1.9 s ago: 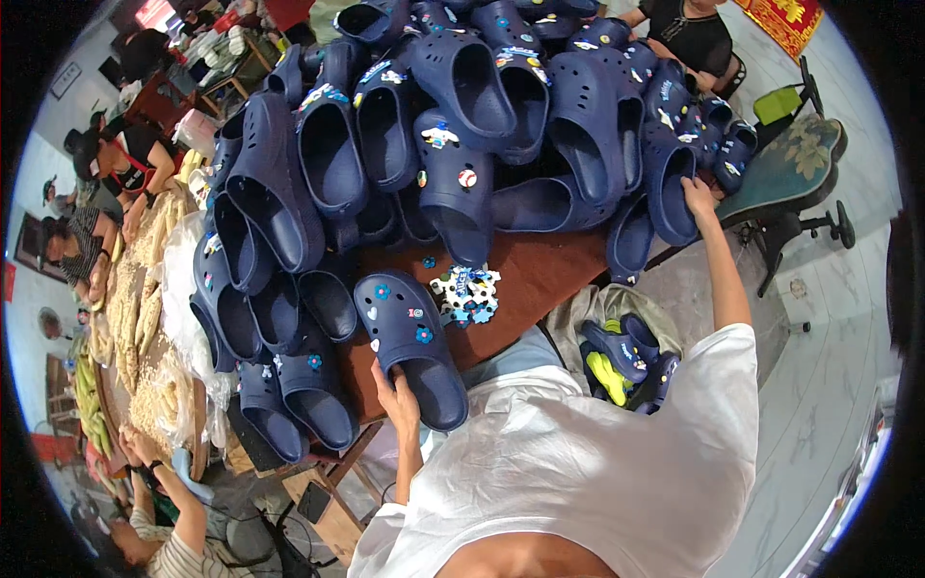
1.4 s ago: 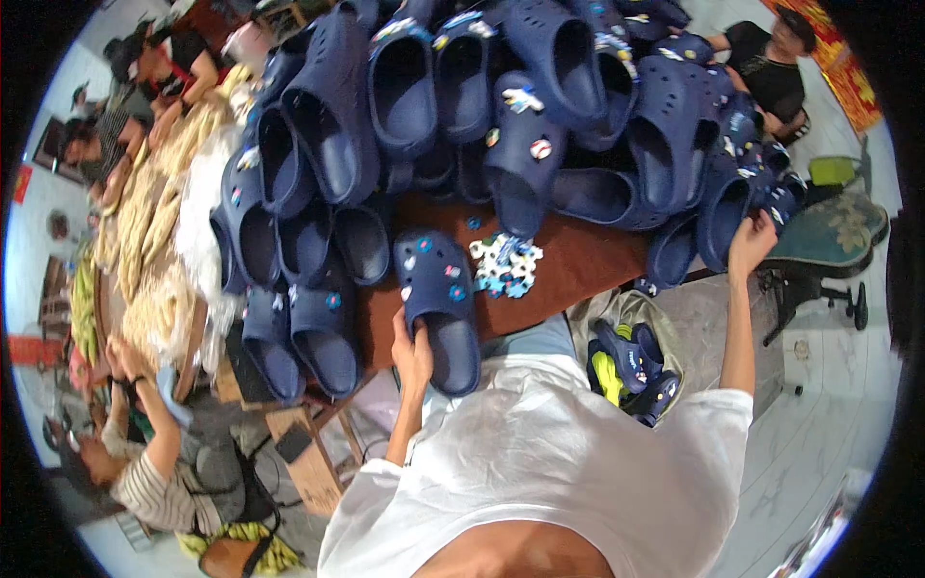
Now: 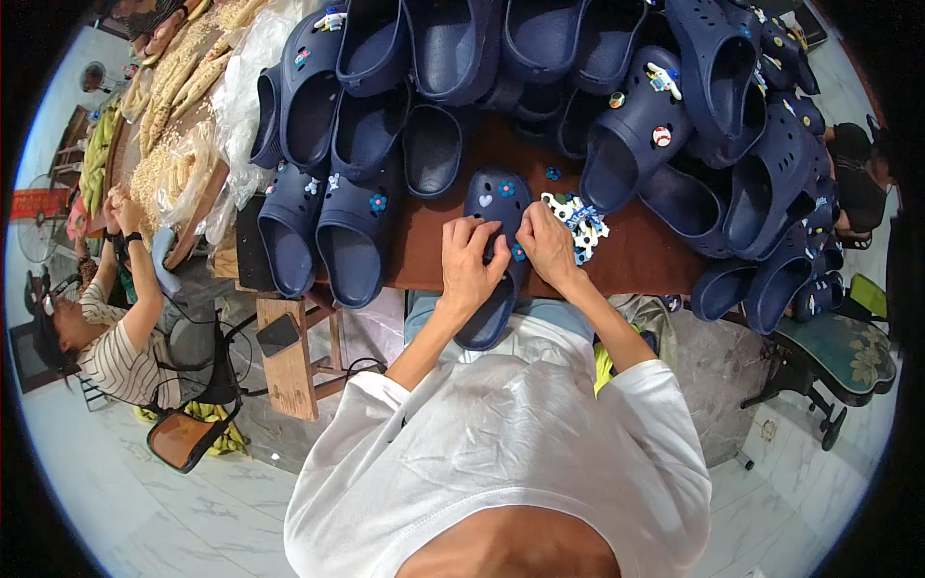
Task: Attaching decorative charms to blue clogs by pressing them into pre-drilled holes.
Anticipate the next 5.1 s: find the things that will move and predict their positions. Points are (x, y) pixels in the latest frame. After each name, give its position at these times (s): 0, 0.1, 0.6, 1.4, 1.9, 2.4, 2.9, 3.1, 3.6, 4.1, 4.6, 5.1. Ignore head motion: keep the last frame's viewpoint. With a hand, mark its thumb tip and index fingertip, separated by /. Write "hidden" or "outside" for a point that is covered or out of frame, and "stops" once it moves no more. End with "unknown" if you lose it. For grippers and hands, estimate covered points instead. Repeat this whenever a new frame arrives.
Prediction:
left hand: (498, 239)/(496, 223) (499, 240)/(496, 226) (501, 240)/(493, 227) (490, 233)/(486, 230) (493, 229)/(482, 230) (496, 232)/(482, 233) (486, 232)/(481, 228) (477, 228)/(476, 220) (479, 217)/(480, 213) (567, 224)/(575, 216) (538, 274)/(543, 263) (538, 272)/(544, 263)
right hand: (522, 222)/(529, 219) (520, 220)/(529, 222) (521, 224)/(536, 232) (504, 249)/(519, 250) (525, 239)/(536, 249) (541, 200)/(544, 193) (503, 199)/(503, 179) (498, 192)/(508, 182) (528, 195)/(540, 189) (572, 177)/(575, 174) (483, 213)/(484, 197) (475, 204)/(487, 196)

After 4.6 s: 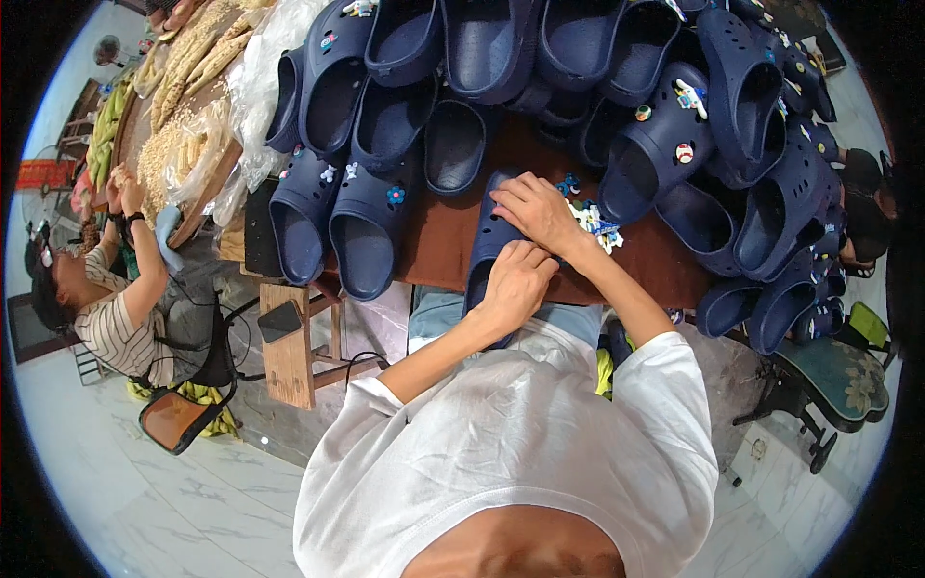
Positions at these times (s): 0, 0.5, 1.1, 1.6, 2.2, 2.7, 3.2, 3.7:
navy clog, flower and heart style: (499, 253) (500, 255) (508, 255) (497, 255) (603, 245) (648, 265) (656, 273) (681, 294)
navy clog with perforated toe: (741, 87) (741, 87) (741, 87) (741, 87) (741, 87) (740, 80) (725, 67) (718, 68)
left hand: (550, 279)/(555, 268) (548, 276)/(556, 267) (542, 280)/(556, 264) (464, 260)/(477, 217) (605, 307)/(628, 243) (724, 162)/(748, 142) (701, 140)/(726, 121) (713, 170)/(725, 166)
right hand: (498, 214)/(500, 198) (491, 203)/(503, 197) (541, 199)/(558, 200) (523, 300)/(537, 286) (542, 305)/(569, 277) (591, 315)/(618, 296) (598, 322)/(625, 302) (615, 332)/(648, 317)

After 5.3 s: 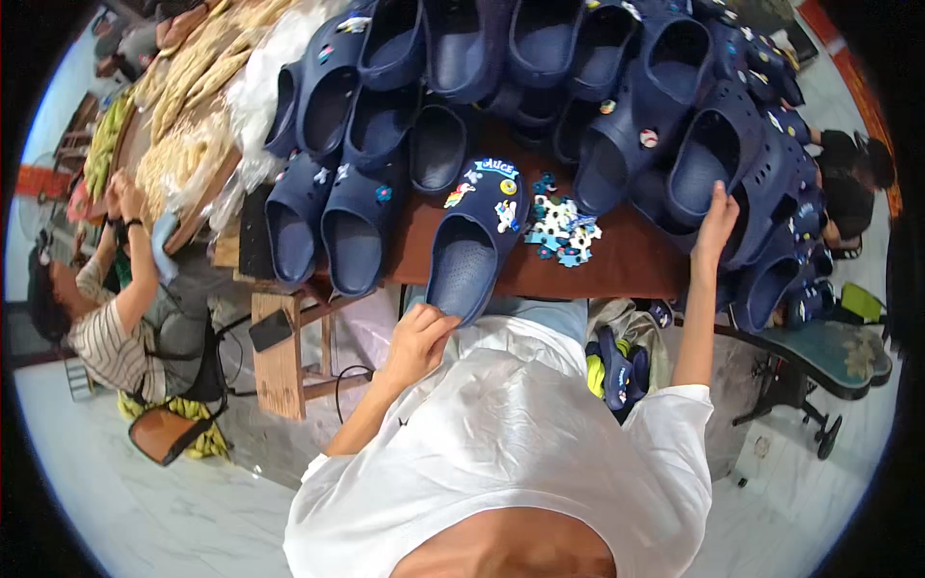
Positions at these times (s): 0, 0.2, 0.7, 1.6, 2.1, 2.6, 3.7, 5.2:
navy clog, flower and heart style: (717, 152) (706, 134) stops
navy clog, Alice style: (477, 238) (474, 248) (476, 238) (475, 254) stops
blue Alice lettering charm: (494, 168) (486, 181) (483, 179) (483, 179) (484, 184) hidden hidden (546, 206)
white cartoon figure charm: (506, 215) (502, 226) (504, 234) stops
left hand: (445, 335)/(456, 324) (452, 338)/(464, 323) (475, 296)/(471, 279) (491, 253)/(498, 213) (495, 218)/(489, 181) (488, 210)/(489, 181) (489, 218)/(492, 200) (487, 204)/(488, 196)
right hand: (714, 184)/(717, 189) (714, 169)/(716, 176) (687, 203)/(705, 196) (538, 211)/(536, 186) (504, 211)/(501, 179) (490, 196)/(494, 181) (497, 213)/(506, 205) (496, 236)/(504, 238)

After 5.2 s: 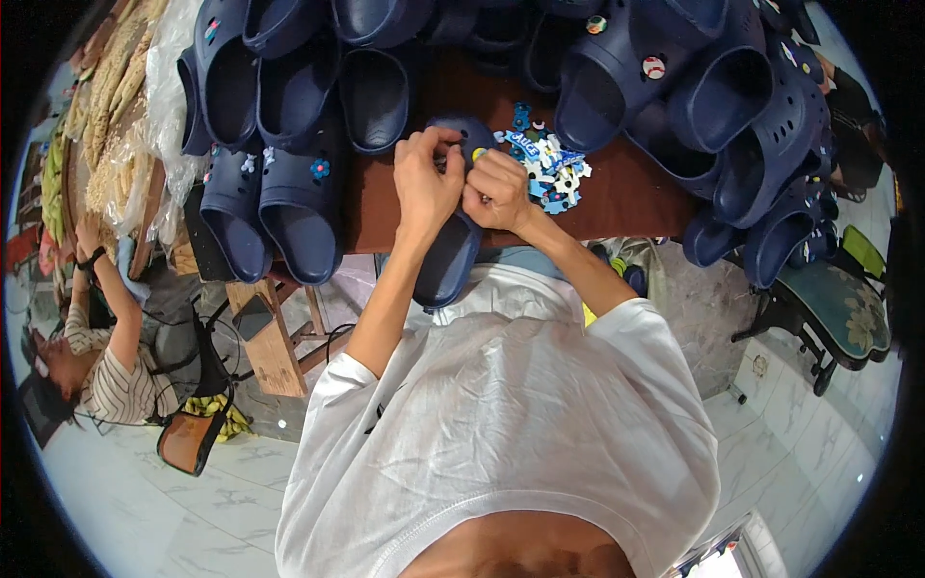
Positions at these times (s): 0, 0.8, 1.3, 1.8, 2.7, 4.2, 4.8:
left hand: (454, 150)/(454, 140) (486, 143)/(488, 133) (524, 160)/(524, 140) (435, 178)/(423, 165) (425, 170)/(416, 160) (418, 163)/(417, 170) (430, 178)/(419, 160)
right hand: (469, 187)/(479, 189) (555, 149)/(559, 143) (581, 164)/(580, 158) (469, 164)/(462, 153) (434, 165)/(433, 159) (430, 157)/(437, 152) (435, 169)/(435, 163)

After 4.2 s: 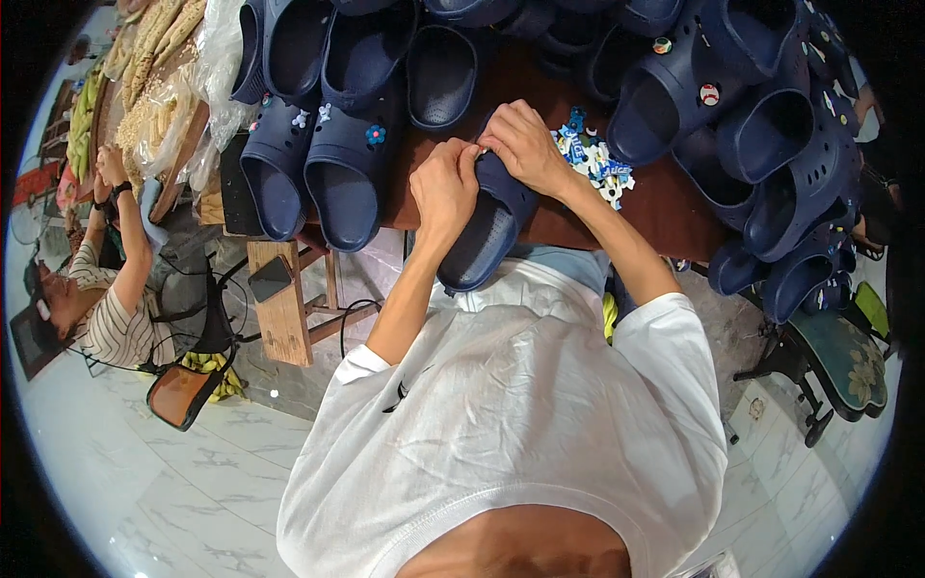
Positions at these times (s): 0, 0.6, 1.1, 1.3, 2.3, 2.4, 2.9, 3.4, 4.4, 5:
rainbow charm: hidden (481, 163) (482, 163) (481, 166) hidden hidden (482, 166) (485, 171) (492, 182) hidden
round yellow charm: hidden hidden hidden (536, 155) (540, 158) (540, 158) (595, 158) stops
left hand: (471, 147)/(468, 154) (482, 163)/(472, 144) (476, 167)/(473, 140) (485, 168)/(484, 150) (485, 169)/(488, 158) (483, 169)/(488, 158) (489, 169)/(489, 156) (502, 168)/(494, 167) (513, 171)/(512, 157) (554, 195)/(570, 186)
right hand: (483, 143)/(490, 140) (487, 156)/(487, 150) (491, 139)/(512, 145) (542, 127)/(561, 140) (524, 141)/(537, 148) (524, 141)/(537, 148) (576, 140)/(591, 148) (513, 229)/(521, 186) (531, 227)/(558, 186) (553, 227)/(567, 215)

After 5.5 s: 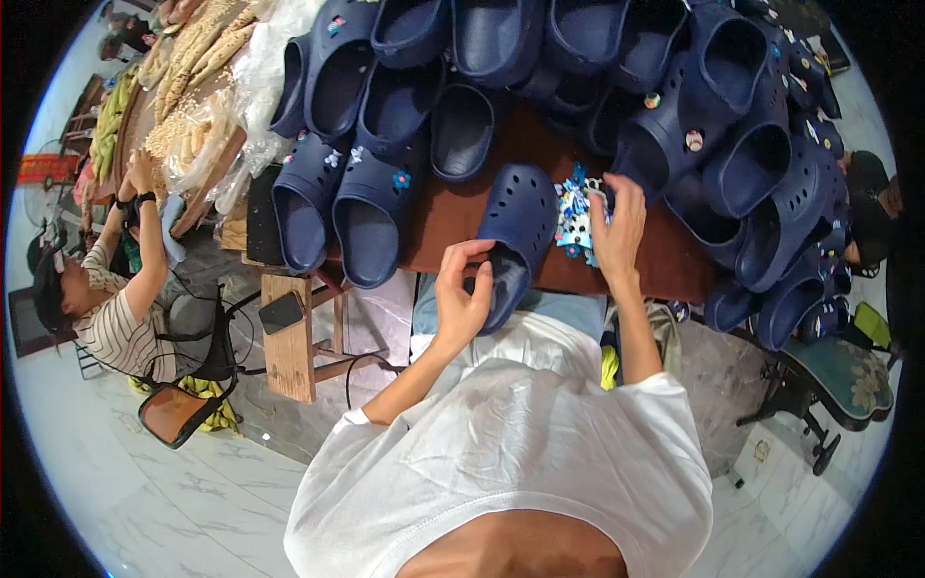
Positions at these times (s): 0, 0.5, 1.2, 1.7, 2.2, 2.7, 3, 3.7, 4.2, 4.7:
navy clog, Alice style: (510, 243) (502, 244) (509, 244) (526, 233) (515, 250) (459, 337) (459, 337) (459, 337) (511, 249) (543, 235)
large plain navy clog: (499, 32) (499, 32) (499, 32) (499, 32) outside (632, 57) (666, 341) hidden hidden hidden
left hand: (491, 266)/(491, 243) (468, 256)/(468, 216) (471, 247)/(468, 216) (491, 238)/(476, 197) (469, 52)/(480, 63) (521, 186)/(507, 153) (590, 289)/(606, 246) (557, 277)/(574, 266) (534, 245)/(523, 230) (506, 242)/(510, 238)
right hand: (590, 197)/(604, 181) (533, 270)/(543, 235) (555, 211)/(567, 184) (530, 268)/(544, 225) (547, 249)/(550, 221) (576, 243)/(596, 203) (602, 296)/(588, 274) (634, 349)/(623, 345) (623, 278)/(623, 271) (565, 241)/(576, 213)

